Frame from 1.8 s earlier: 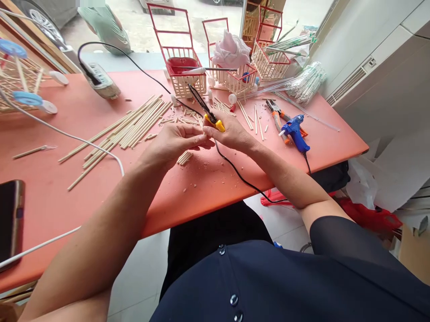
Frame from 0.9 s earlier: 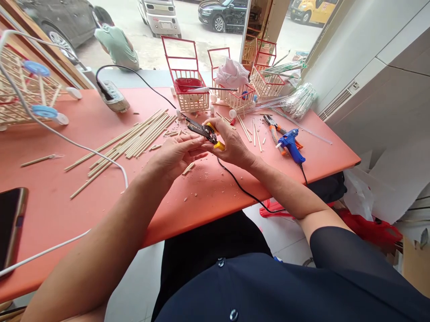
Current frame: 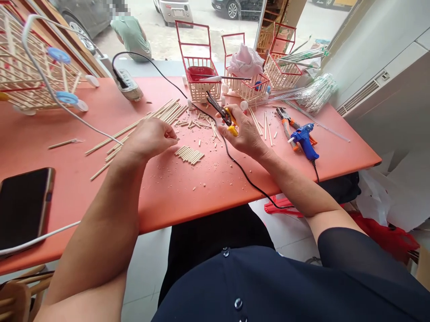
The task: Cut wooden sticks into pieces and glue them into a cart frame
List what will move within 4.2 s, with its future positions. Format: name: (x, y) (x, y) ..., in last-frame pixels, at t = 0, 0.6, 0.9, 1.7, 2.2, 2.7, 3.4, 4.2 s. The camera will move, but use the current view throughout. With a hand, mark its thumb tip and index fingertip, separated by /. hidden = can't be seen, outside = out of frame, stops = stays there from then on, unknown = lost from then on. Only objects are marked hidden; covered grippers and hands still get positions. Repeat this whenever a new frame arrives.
yellow-handled wire cutters: (225, 115) (231, 110) (237, 106) (231, 110) (224, 116) (229, 116) (219, 126) (221, 125)
short wooden stick piece: (177, 140) (177, 149) (177, 151) hidden hidden hidden hidden hidden
short wooden stick piece: hidden hidden hidden (211, 120) (198, 120) (216, 126) (216, 136) (215, 136)
left hand: (177, 143)/(174, 143) (177, 146)/(176, 147) (196, 122)/(194, 125) (208, 126)/(205, 123) (203, 117)/(196, 114) (227, 133)/(218, 128) (218, 142)/(216, 142) (217, 140)/(216, 141)
right hand: (215, 128)/(217, 115) (219, 122)/(224, 115) (221, 115)/(228, 113) (219, 120)/(226, 116) (214, 126)/(219, 118) (213, 124)/(221, 120) (215, 135)/(217, 128) (214, 136)/(221, 129)

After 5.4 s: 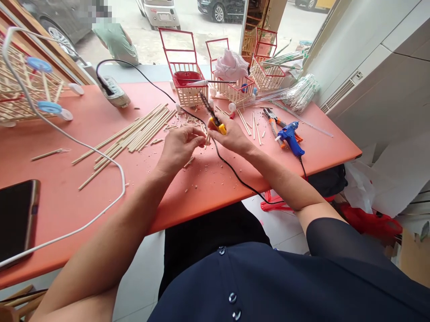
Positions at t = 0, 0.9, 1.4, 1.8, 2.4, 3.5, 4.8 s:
yellow-handled wire cutters: (214, 117) (229, 106) (226, 109) (236, 104) (230, 107) (220, 112) (207, 132)
short wooden stick piece: (206, 137) (217, 126) (208, 130) (218, 123) (211, 129) (207, 134) (190, 126)
right hand: (207, 132)/(210, 128) (214, 122)/(221, 117) (205, 122)/(217, 117) (216, 115)/(227, 112) (205, 121)/(218, 118) (195, 124)/(212, 123) (194, 139)/(209, 143)

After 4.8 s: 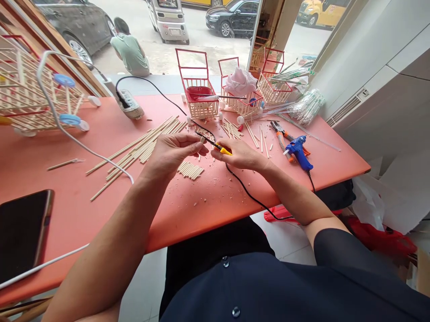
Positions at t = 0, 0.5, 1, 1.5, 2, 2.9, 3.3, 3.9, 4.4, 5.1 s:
yellow-handled wire cutters: (217, 146) (217, 146) (216, 145) (210, 139) (209, 143) (214, 140) (211, 142) (215, 141) (215, 143) (219, 132)
short wooden stick piece: (202, 141) (203, 142) (202, 142) (196, 136) (198, 140) (200, 136) (199, 138) (202, 137) (201, 138) (187, 139)
left hand: (210, 144)/(205, 143) (211, 145)/(205, 143) (211, 144)/(205, 144) (203, 137)/(197, 136) (204, 138)/(199, 140) (201, 139)/(202, 137) (205, 137)/(200, 140) (209, 138)/(205, 140) (209, 137)/(203, 142) (190, 143)/(185, 145)
right hand: (205, 153)/(218, 155) (205, 154)/(223, 155) (212, 151)/(222, 154) (204, 144)/(212, 145) (206, 147)/(212, 148) (208, 145)/(216, 146) (203, 148)/(214, 152) (206, 149)/(213, 149) (205, 150)/(221, 150) (204, 137)/(220, 145)

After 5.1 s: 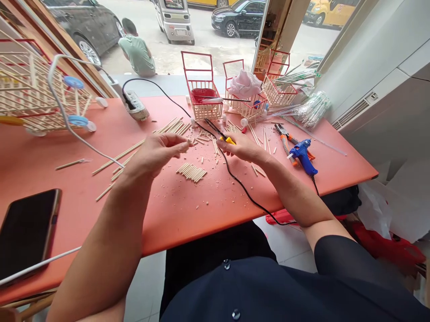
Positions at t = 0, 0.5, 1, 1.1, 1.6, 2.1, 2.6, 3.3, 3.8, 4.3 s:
yellow-handled wire cutters: (222, 135) (224, 137) (223, 139) (224, 140) (223, 139) (226, 136) (238, 116) (235, 118) (233, 124) (232, 126)
short wooden stick piece: (190, 142) (185, 155) (180, 167) stops
right hand: (207, 140)/(223, 148) (217, 144)/(229, 146) (217, 145)/(227, 148) (217, 146)/(227, 148) (218, 146)/(227, 147) (218, 142)/(227, 144) (224, 108)/(225, 128) (220, 120)/(229, 131) (217, 125)/(229, 134) (216, 128)/(230, 136)

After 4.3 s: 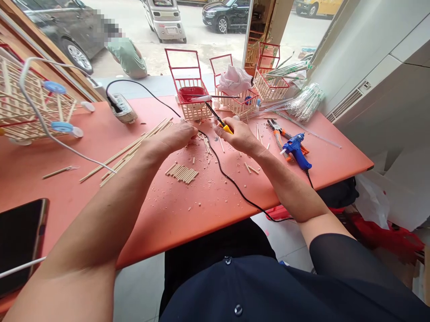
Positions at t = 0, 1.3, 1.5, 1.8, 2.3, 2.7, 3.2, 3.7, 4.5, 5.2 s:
yellow-handled wire cutters: (222, 123) (206, 139) (206, 139) (207, 141) (209, 142) (212, 131) (209, 144) (207, 144) (209, 143) (210, 145)
short wooden stick piece: (195, 135) (200, 146) (200, 146) (201, 148) (200, 149) (193, 144) (191, 144) (189, 141) (179, 147) (169, 167)
left hand: (191, 143)/(186, 142) (207, 144)/(199, 142) (208, 143)/(199, 143) (207, 143)/(200, 145) (206, 145)/(200, 145) (202, 141)/(197, 141) (200, 145)/(196, 144) (198, 142)/(193, 143) (188, 150)/(182, 149) (169, 167)/(163, 169)
right hand: (205, 126)/(221, 133) (191, 151)/(198, 135) (191, 152)/(199, 136) (192, 152)/(199, 139) (194, 152)/(197, 137) (198, 140)/(208, 139) (202, 153)/(213, 152) (195, 150)/(214, 150) (202, 152)/(212, 152) (204, 153)/(212, 151)

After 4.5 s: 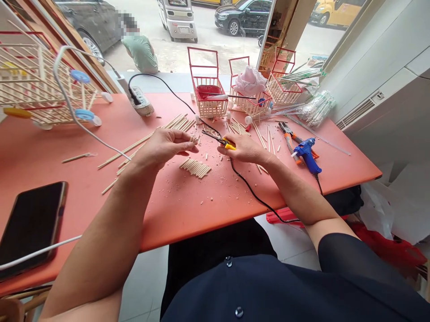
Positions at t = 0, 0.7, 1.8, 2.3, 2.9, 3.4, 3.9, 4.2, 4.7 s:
short wooden stick piece: (196, 143) (183, 161) hidden (186, 162) hidden hidden hidden hidden hidden
short wooden stick piece: hidden hidden hidden hidden (193, 160) (194, 144) (199, 141) (212, 146) (215, 149)
left hand: (204, 146)/(197, 145) (183, 161)/(176, 163) unknown
right hand: (215, 150)/(223, 150) (216, 151)/(223, 150) (216, 153)/(222, 150) (216, 152)/(223, 150) (216, 153)/(223, 150) (216, 149)/(223, 148) (215, 150)/(221, 151) (210, 145)/(218, 145) (214, 146)/(214, 142)

